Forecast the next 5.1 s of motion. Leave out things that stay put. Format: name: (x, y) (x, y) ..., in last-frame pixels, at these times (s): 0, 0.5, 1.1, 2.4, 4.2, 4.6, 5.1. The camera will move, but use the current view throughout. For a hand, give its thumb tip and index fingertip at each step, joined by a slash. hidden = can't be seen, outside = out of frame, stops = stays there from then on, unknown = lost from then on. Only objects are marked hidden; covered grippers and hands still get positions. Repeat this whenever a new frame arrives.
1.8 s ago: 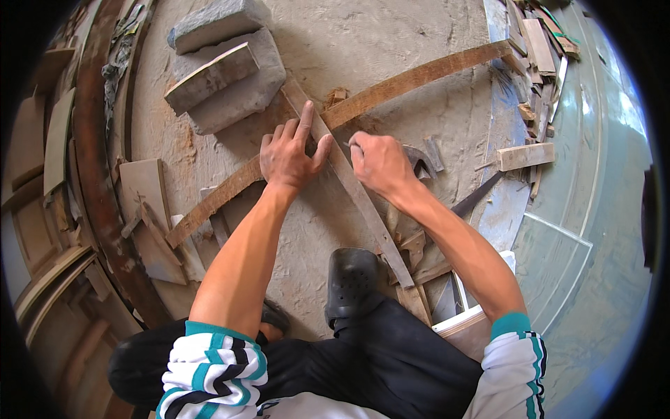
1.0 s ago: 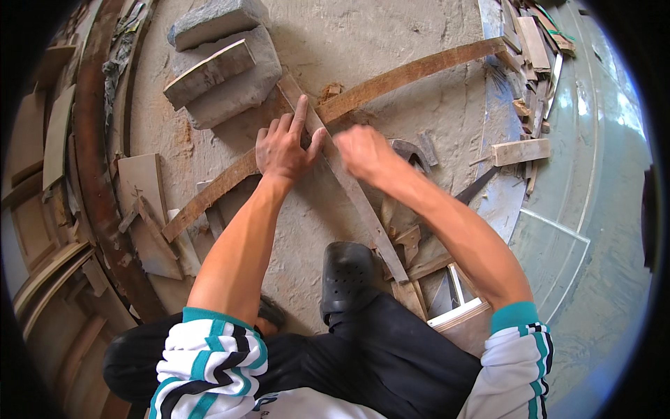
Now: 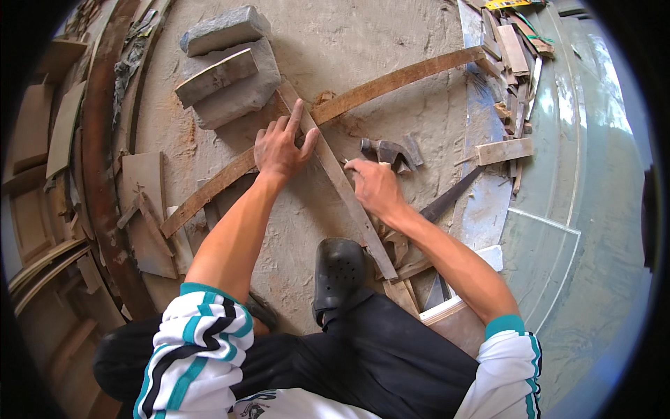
long brown wooden strip: (322, 113) (298, 127) (317, 117) stops
shorter grey wooden strip: (339, 178) (385, 144) (338, 184) (326, 170) (336, 182) (336, 179) (341, 180)
small metal nail: (344, 162) hidden hidden (314, 116) (314, 114) (313, 107) (321, 123)
left hand: (315, 131)/(298, 98) (296, 145)/(271, 113) (308, 128)/(280, 95) (314, 137)/(283, 97) (311, 133)/(282, 98) stops
right hand: (353, 172)/(346, 160) (376, 147)/(389, 117) (333, 194)/(340, 163) (319, 120)/(321, 119) (317, 112)/(323, 117) (316, 109)/(320, 112) (318, 116)/(321, 119)

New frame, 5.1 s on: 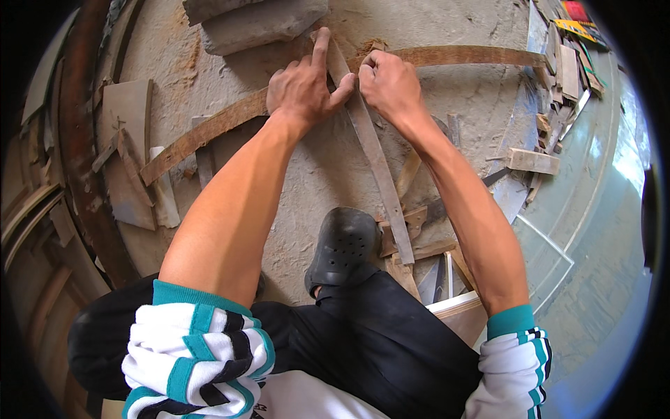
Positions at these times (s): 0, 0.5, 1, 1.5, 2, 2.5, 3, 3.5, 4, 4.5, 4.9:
small metal nail: (365, 74) (369, 96) (377, 105) (368, 78) (357, 63) (363, 67) (368, 71) (369, 73) (371, 75) (372, 77) (375, 91)
left hand: (350, 79)/(321, 32) (351, 77)/(328, 29) (356, 81)/(337, 29) (352, 91)/(337, 31) (347, 96)/(341, 34) (350, 96)/(340, 34) (355, 96)/(339, 34) (349, 103)/(341, 35) (352, 98)/(340, 34) (352, 94)/(339, 33) (344, 95)/(338, 33)
right hand: (364, 66)/(365, 70) (380, 99)/(378, 99) (386, 115)/(386, 111) (378, 86)/(377, 84) (363, 67)/(363, 74) (367, 82)/(374, 87) (377, 74)/(379, 79) (358, 65)/(365, 69) (357, 79)/(363, 75) (379, 80)/(386, 85) (358, 70)/(369, 68)

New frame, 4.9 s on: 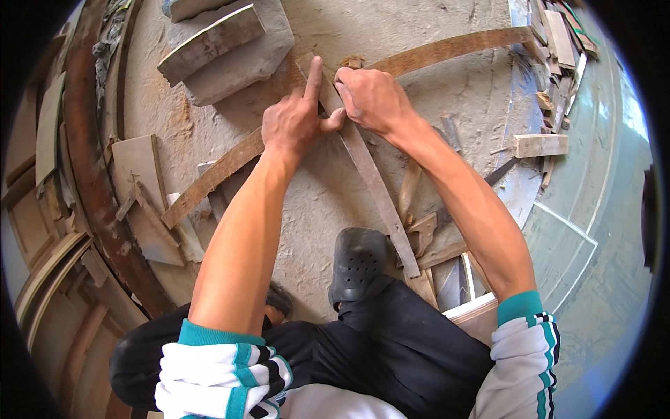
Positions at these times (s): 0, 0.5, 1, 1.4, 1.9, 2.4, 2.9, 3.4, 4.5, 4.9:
long brown wooden strip: (366, 70) (366, 70) (366, 70) (321, 95) (249, 147) (226, 168) (218, 171) (216, 174) (241, 160) (247, 157)
shorter grey wooden strip: (364, 163) (367, 165) (364, 168) (423, 139) (444, 120) (350, 146) (317, 136) stops
small metal nail: (362, 110) (370, 126) (377, 141) (367, 137) (354, 132) (340, 126) (315, 115) (316, 116) (354, 101) (354, 104)
left hand: (335, 118)/(314, 58) (347, 117)/(317, 58) (340, 109)/(304, 56) (317, 119)/(299, 85) (219, 174)/(208, 151) (203, 194)/(191, 171) (228, 190)/(210, 164) (229, 186)/(210, 172) (225, 188)/(210, 169) (224, 190)/(208, 173)
right hand: (341, 92)/(351, 87) (351, 107)/(355, 103) (368, 164)/(373, 142) (412, 147)/(431, 115) (432, 126)/(446, 102) (355, 156)/(339, 133) (332, 140)/(312, 120) (335, 144)/(312, 122) (356, 140)/(350, 106) (357, 137)/(355, 112)

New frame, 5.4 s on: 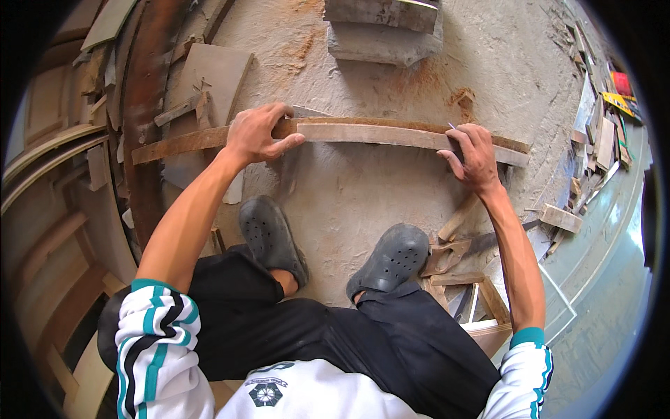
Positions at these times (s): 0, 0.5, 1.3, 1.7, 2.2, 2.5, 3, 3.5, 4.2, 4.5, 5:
shorter grey wooden strip: (419, 138) (401, 111) (312, 126) (303, 126) (305, 128) (304, 128) (306, 128) (309, 127) (305, 131) stops
left hand: (302, 135)/(285, 113) (392, 97)/(389, 77) (305, 137)/(304, 115) (290, 140)/(287, 117) (292, 141)/(290, 117) (292, 141)/(290, 119) (291, 141)/(289, 119) (289, 142)/(289, 118) (294, 144)/(291, 121) (306, 142)/(295, 117) (423, 108)/(403, 114)
right hand: (442, 152)/(452, 131) (386, 143)/(400, 127) (423, 143)/(429, 116) (432, 143)/(436, 119) (437, 143)/(440, 122) (438, 144)/(439, 123) stops

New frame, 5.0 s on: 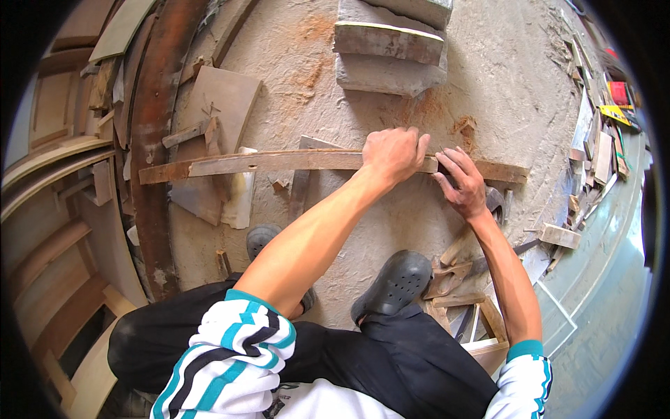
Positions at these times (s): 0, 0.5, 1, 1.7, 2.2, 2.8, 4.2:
long brown wooden strip: (337, 151) (354, 155) (406, 159) stops
shorter grey wooden strip: (312, 160) (320, 160) (329, 158) (318, 156) stops
small metal nail: hidden (464, 144) (427, 161) (429, 155) (431, 154) hidden (430, 166)
left hand: (427, 139)/(408, 143) (422, 147)/(398, 155) (417, 142)/(393, 149) (415, 138)/(392, 146) stops
right hand: (438, 174)/(439, 155) (456, 163)/(458, 151) (437, 166)/(433, 166) (434, 159)/(435, 164) (436, 159)/(437, 162) (431, 160)/(435, 159) (434, 171)/(436, 174)

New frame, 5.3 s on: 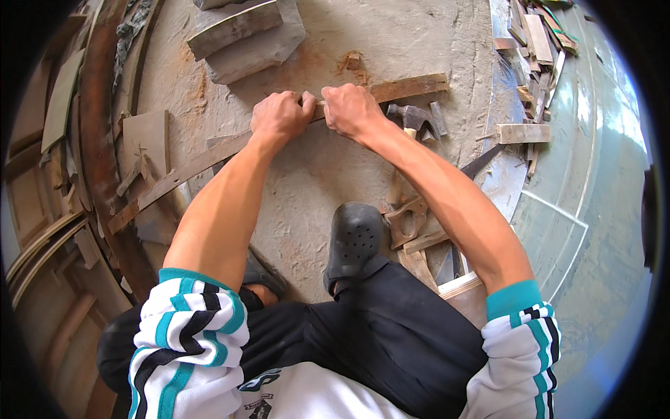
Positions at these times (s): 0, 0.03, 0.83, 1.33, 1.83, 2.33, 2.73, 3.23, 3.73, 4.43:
long brown wooden strip: (314, 115) (315, 117) (315, 115) (256, 134) (255, 133) (270, 125) (270, 125) (260, 130) (205, 163) (226, 147)
shorter grey wooden strip: (225, 150) (226, 150) (228, 146) (225, 149) (225, 148) (230, 181) (239, 191) (237, 185) outside (413, 69)
left hand: (308, 95)/(292, 113) (308, 95)/(292, 113) (309, 93)/(294, 110) (311, 95)/(297, 110) (326, 109)/(310, 100) (312, 160)/(310, 132) (322, 181)/(318, 161) (319, 170)/(313, 148) outside (144, 195)/(134, 199)
right hand: (330, 106)/(335, 107) (330, 109)/(335, 109) (338, 98)/(340, 101) (333, 105)/(337, 107) (363, 173)/(364, 170) (350, 153)/(346, 142) (323, 133)/(301, 107) (363, 117)/(380, 87) (332, 140)/(339, 106) (380, 89)/(390, 61)

